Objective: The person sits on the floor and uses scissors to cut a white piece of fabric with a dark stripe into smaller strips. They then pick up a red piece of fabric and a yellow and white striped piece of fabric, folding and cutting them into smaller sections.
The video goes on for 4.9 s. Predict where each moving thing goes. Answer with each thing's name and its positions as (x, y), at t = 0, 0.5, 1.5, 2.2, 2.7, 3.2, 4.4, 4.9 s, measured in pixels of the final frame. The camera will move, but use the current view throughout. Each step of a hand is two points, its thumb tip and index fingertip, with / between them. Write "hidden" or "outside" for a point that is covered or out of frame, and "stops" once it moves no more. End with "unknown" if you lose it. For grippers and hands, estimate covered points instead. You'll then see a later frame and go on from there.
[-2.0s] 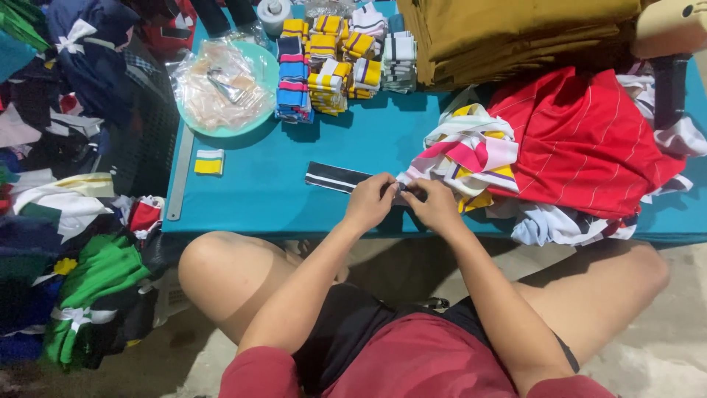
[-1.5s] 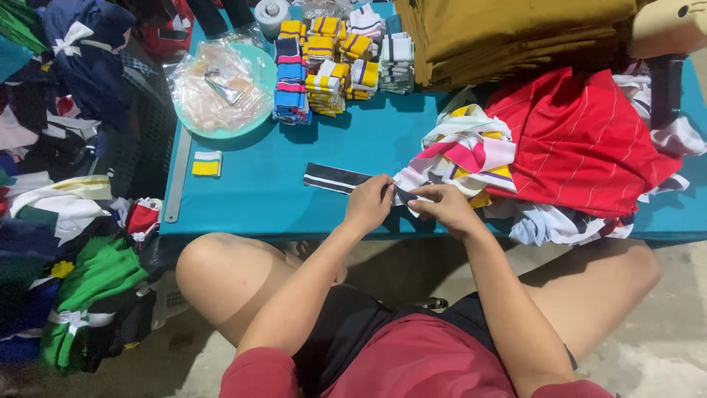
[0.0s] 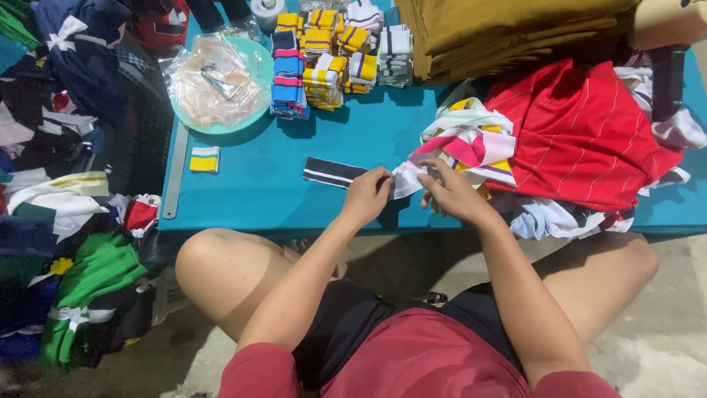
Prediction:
black fabric strip with white stripe: (358, 179) (357, 178) (361, 181) (369, 180) (372, 180) (378, 183) (383, 181) (385, 182)
left hand: (390, 180)/(393, 181) (389, 179)/(393, 181) (430, 215)/(428, 186) (376, 194)/(363, 179) (392, 181)/(386, 170) (419, 192)/(415, 173) (397, 177)/(402, 164) (336, 170)/(329, 169)
right hand: (419, 174)/(418, 167) (405, 181)/(403, 174) (403, 207)/(395, 198) (429, 184)/(427, 179) (432, 184)/(428, 178) (437, 186)/(433, 175) (440, 179)/(437, 177) (434, 178)/(429, 176)

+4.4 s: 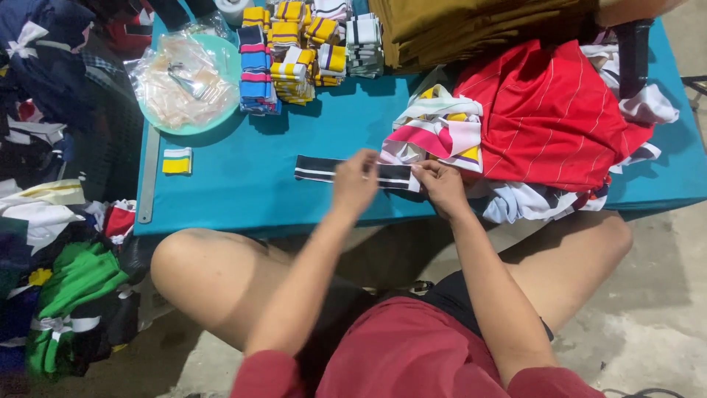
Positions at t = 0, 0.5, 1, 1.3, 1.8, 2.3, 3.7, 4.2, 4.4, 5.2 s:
black fabric strip with white stripe: (358, 174) (361, 174) (356, 177) (357, 177) (354, 179) (361, 180) (332, 175) (333, 173) (322, 171) (362, 174)
left hand: (373, 169)/(376, 155) (312, 165)/(305, 165) (302, 170)/(301, 160) (304, 172)/(304, 165) (301, 176)/(299, 162) (301, 176)/(302, 167) (268, 163)/(272, 160) (270, 165)/(266, 160) (258, 160)/(254, 156) (379, 170)/(377, 166)
right hand: (414, 168)/(411, 166) (407, 168)/(403, 166) (417, 167)/(414, 170) (422, 167)/(421, 165) (414, 171)/(412, 167) (422, 176)/(426, 169) (390, 176)/(391, 175) (393, 175)/(393, 173) (387, 172)/(387, 173) (390, 169)/(388, 169)

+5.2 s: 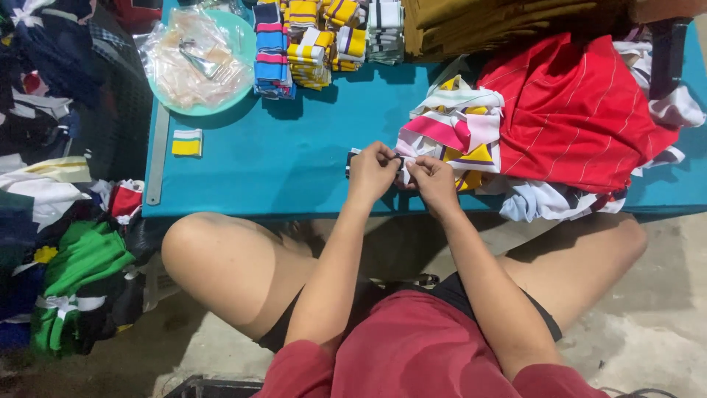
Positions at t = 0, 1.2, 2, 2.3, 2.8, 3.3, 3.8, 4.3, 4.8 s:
black fabric strip with white stripe: (378, 166) (383, 168) (380, 164) (382, 165) (380, 161) (381, 161) (369, 155) (358, 143) (363, 144)
left hand: (396, 162)/(394, 159) (404, 170)/(403, 201) (360, 148)/(364, 151) (357, 154)/(359, 151) (357, 170)/(357, 142) (362, 152)/(354, 146) (335, 154)/(340, 140) (324, 145)/(327, 140) (335, 149)/(335, 148)
right hand: (408, 162)/(405, 162) (411, 160)/(409, 163) (408, 162)/(406, 166) (410, 162)/(407, 163) (411, 170)/(404, 162) (411, 171)/(407, 166) (402, 158)/(399, 154) (390, 140)/(384, 132) (392, 146)/(385, 136)

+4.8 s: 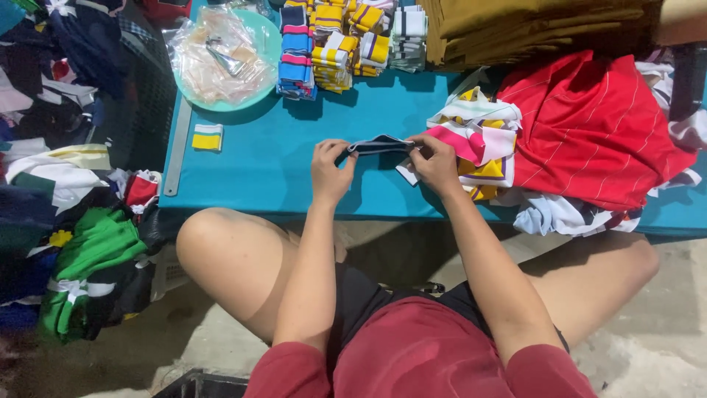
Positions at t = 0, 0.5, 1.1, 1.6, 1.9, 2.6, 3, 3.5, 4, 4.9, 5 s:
black fabric strip with white stripe: (381, 146) (381, 151) (378, 166) (370, 162) (374, 164) (390, 171) (394, 173) (397, 174) (391, 170) (394, 191) (394, 193)
left hand: (353, 150)/(353, 149) (351, 148)/(354, 146) (350, 158)/(351, 159) (342, 152)/(345, 152) (346, 154)/(348, 153) (384, 165)/(382, 164) (389, 166)/(393, 166) (390, 176)/(400, 169) (387, 155)/(390, 165) (401, 188)/(401, 192) (399, 186)/(397, 191)
right hand: (410, 150)/(403, 139) (409, 155)/(406, 146) (407, 170)/(408, 170) (398, 169)/(398, 169) (401, 169)/(402, 167) (397, 168)/(398, 166) (397, 167)/(398, 166) (401, 164)/(398, 167) (399, 164)/(394, 168) (398, 201)/(390, 182) (397, 204)/(390, 190)

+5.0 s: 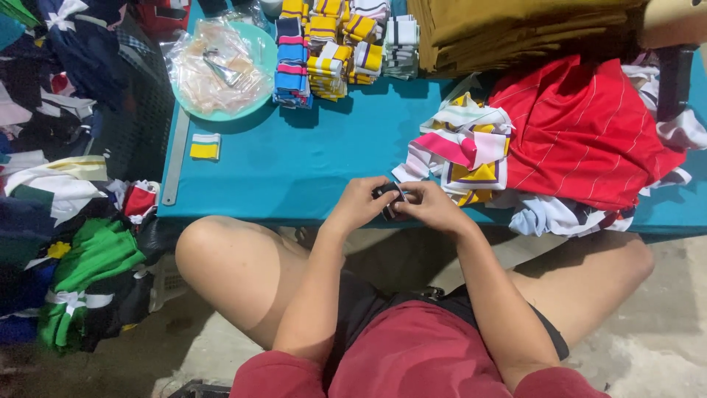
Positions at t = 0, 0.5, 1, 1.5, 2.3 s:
black fabric strip with white stripe: (389, 197) (434, 170) (435, 168) (428, 170) (368, 148)
left hand: (394, 190)/(392, 195) (414, 196)/(404, 169) (410, 191)/(406, 171) (322, 184)/(305, 162) (206, 171)/(178, 171)
right hand: (392, 208)/(385, 194) (429, 173)/(429, 161) (433, 174)/(436, 158) (424, 170)/(428, 162) (363, 151)/(363, 143)

